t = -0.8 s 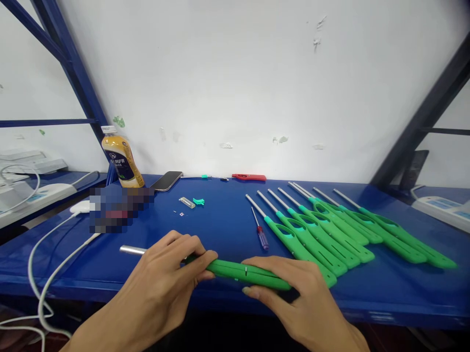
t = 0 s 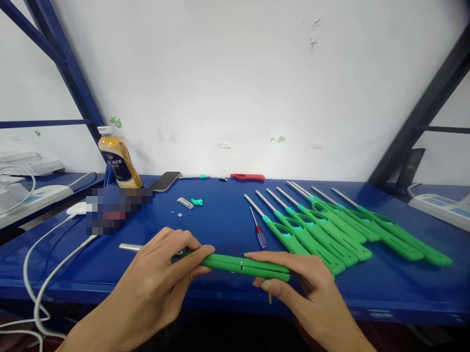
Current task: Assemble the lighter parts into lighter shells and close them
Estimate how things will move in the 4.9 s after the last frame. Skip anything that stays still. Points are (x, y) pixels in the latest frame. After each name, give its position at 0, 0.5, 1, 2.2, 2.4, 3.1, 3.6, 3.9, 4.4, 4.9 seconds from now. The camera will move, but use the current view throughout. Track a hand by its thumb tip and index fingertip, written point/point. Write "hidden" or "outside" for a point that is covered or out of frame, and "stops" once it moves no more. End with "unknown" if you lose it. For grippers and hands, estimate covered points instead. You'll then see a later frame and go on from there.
left hand: (194, 258)/(218, 251) (209, 275)/(233, 251) (202, 271)/(221, 254) (186, 263)/(197, 242) (180, 266)/(195, 242) (189, 252)/(203, 244) (198, 258)/(207, 257) (195, 255)/(201, 262) (196, 254)/(196, 264) (197, 255)/(199, 268)
right hand: (258, 279)/(248, 260) (268, 260)/(252, 256) (254, 293)/(247, 263) (270, 266)/(261, 253) (271, 268)/(262, 256) (251, 266)/(244, 253) (220, 282)/(225, 244) (210, 271)/(209, 258) (213, 257)/(211, 253) (213, 256)/(210, 252)

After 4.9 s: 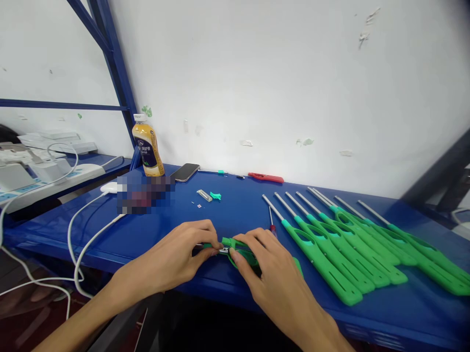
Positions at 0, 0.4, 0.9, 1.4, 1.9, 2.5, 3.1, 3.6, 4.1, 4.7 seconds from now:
green utility lighter: (236, 256) (234, 257) (236, 260) (236, 261) (236, 261) (243, 260) (245, 260) (242, 261) (246, 262) (247, 261)
green lighter shell half: (239, 245) (242, 243) (248, 237) (248, 239) (247, 242) (270, 234) (273, 228) (256, 231) (281, 223) (288, 234)
left hand: (218, 246)/(219, 259) (218, 245)/(222, 256) (222, 247)/(237, 253) (222, 250)/(234, 258) (224, 249)/(228, 261) (222, 250)/(225, 260) (222, 249)/(229, 259) (221, 250)/(227, 261) stops
right hand: (234, 250)/(230, 245) (238, 247)/(233, 241) (243, 242)/(238, 236) (241, 244)/(236, 237) (239, 248)/(236, 238) (268, 239)/(258, 223) (299, 201)/(267, 194) (274, 212)/(246, 203) (305, 201)/(274, 192) (309, 213)/(279, 205)

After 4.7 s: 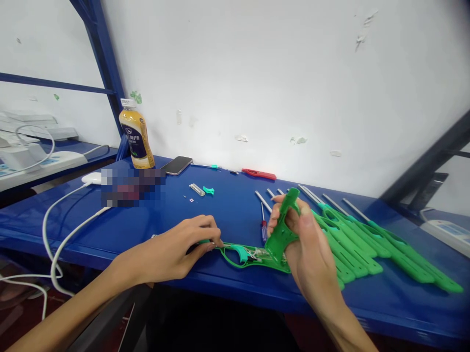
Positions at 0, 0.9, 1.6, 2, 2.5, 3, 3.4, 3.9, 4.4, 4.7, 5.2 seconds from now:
green utility lighter: (239, 255) (229, 252) (228, 252) (229, 253) (228, 253) (223, 248) (224, 251) (236, 255) stops
green lighter shell half: (282, 229) (242, 250) (236, 251) (236, 252) (235, 252) (233, 253) (232, 254) hidden hidden hidden hidden
left hand: (214, 244)/(217, 255) (212, 246)/(229, 220) (213, 244)/(230, 223) (213, 244)/(232, 227) (213, 246)/(231, 230) (216, 245)/(226, 238) (221, 248)/(223, 250) (223, 251)/(227, 246) (210, 243)/(216, 248) (210, 242)/(216, 249) (210, 246)/(222, 245)
right hand: (303, 209)/(274, 200) (230, 256)/(227, 239) (224, 259)/(222, 240) (222, 262)/(218, 246) (223, 258)/(219, 244) (224, 256)/(218, 243) (229, 254)/(219, 240) (250, 237)/(232, 225) (243, 246)/(228, 229) (233, 262)/(223, 233) (232, 266)/(228, 231)

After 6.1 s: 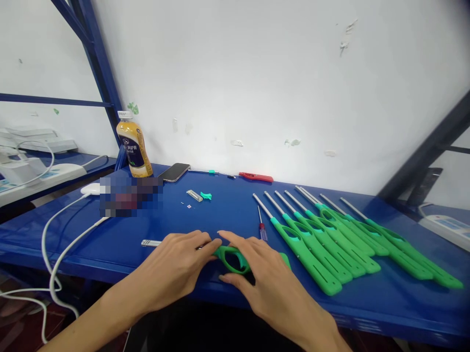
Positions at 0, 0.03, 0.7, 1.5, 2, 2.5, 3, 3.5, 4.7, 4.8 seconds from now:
green utility lighter: (232, 259) (232, 259) (230, 246) (212, 244) (207, 232) (247, 236) stops
small red-handled screwdriver: (261, 227) (261, 227) (261, 227) (260, 218) (257, 227) (264, 227) (299, 191) (304, 188) (288, 196) (280, 198)
tiny screw: (182, 203) (182, 203) (182, 203) (182, 203) hidden hidden hidden (253, 197) hidden hidden
left hand: (204, 248)/(222, 246) (204, 248)/(221, 246) (206, 245)/(225, 237) (199, 245)/(214, 239) (195, 217)/(204, 211) (189, 201)/(185, 199) (229, 185)/(233, 186) (249, 203)/(253, 204) (251, 218)/(267, 207) (249, 219)/(264, 210)
right hand: (227, 276)/(219, 235) (226, 278)/(220, 235) (250, 249)/(243, 245) (268, 237)/(251, 226) (272, 236)/(255, 233) (277, 229)/(265, 217) (317, 172)/(307, 171) (316, 175)/(311, 170) (293, 183)/(286, 173) (284, 187)/(275, 175)

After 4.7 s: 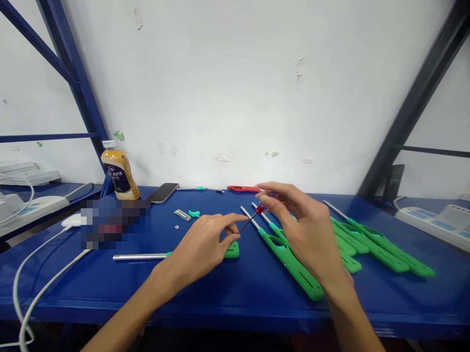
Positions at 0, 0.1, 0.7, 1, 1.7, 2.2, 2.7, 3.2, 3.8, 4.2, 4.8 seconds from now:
green utility lighter: (230, 250) (230, 250) (230, 250) (230, 250) (216, 250) (216, 250) (217, 249) (217, 249) (217, 249) (217, 249) (225, 254)
small red-handled screwdriver: (260, 209) (254, 212) (246, 220) (244, 219) (236, 221) (237, 224) (239, 224) (242, 222) (240, 223) (243, 222) (244, 224)
left hand: (236, 233)/(249, 220) (234, 234)/(248, 223) (234, 240)/(241, 238) (233, 240)/(239, 241) (214, 260)/(223, 247) (216, 259)/(226, 246) (218, 260)/(227, 245) (218, 260)/(228, 247) (218, 260)/(227, 245) (218, 259)/(228, 246) (224, 264)/(236, 251)
right hand: (263, 197)/(256, 188) (257, 201)/(248, 191) (247, 209)/(233, 198) (247, 210)/(232, 195) (236, 215)/(221, 194) (234, 216)/(220, 204) (235, 215)/(223, 203) (243, 210)/(231, 197) (238, 211)/(228, 204) (241, 211)/(231, 203) (246, 212)/(233, 205)

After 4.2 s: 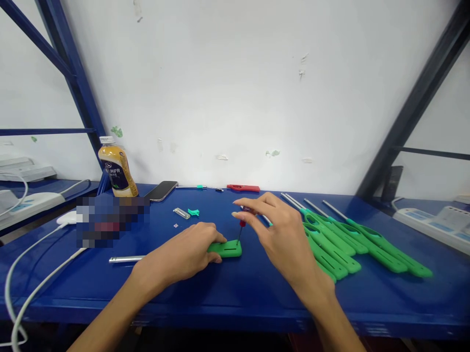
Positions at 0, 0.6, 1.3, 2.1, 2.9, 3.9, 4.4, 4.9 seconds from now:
green utility lighter: (217, 248) (224, 254) (226, 254) (225, 254) (269, 288) (276, 257) stops
small red-handled screwdriver: (243, 222) (245, 224) (247, 228) (249, 227) (309, 207) (334, 194) (334, 196) (313, 204)
red lighter shell halves: (243, 188) (243, 188) (243, 188) (243, 188) (243, 188) (248, 186) (246, 184) (223, 249)
left hand: (217, 258)/(227, 246) (223, 264)/(235, 251) (225, 264)/(234, 258) (222, 263)/(234, 254) (268, 298)/(276, 292) (245, 193)/(244, 185) (240, 192)/(240, 184) (208, 240)/(202, 248)
right hand: (241, 211)/(232, 202) (246, 211)/(233, 205) (249, 213)/(234, 207) (249, 217)/(235, 209) (317, 188)/(313, 185) (352, 182)/(343, 176) (346, 183)/(337, 179) (319, 194)/(315, 197)

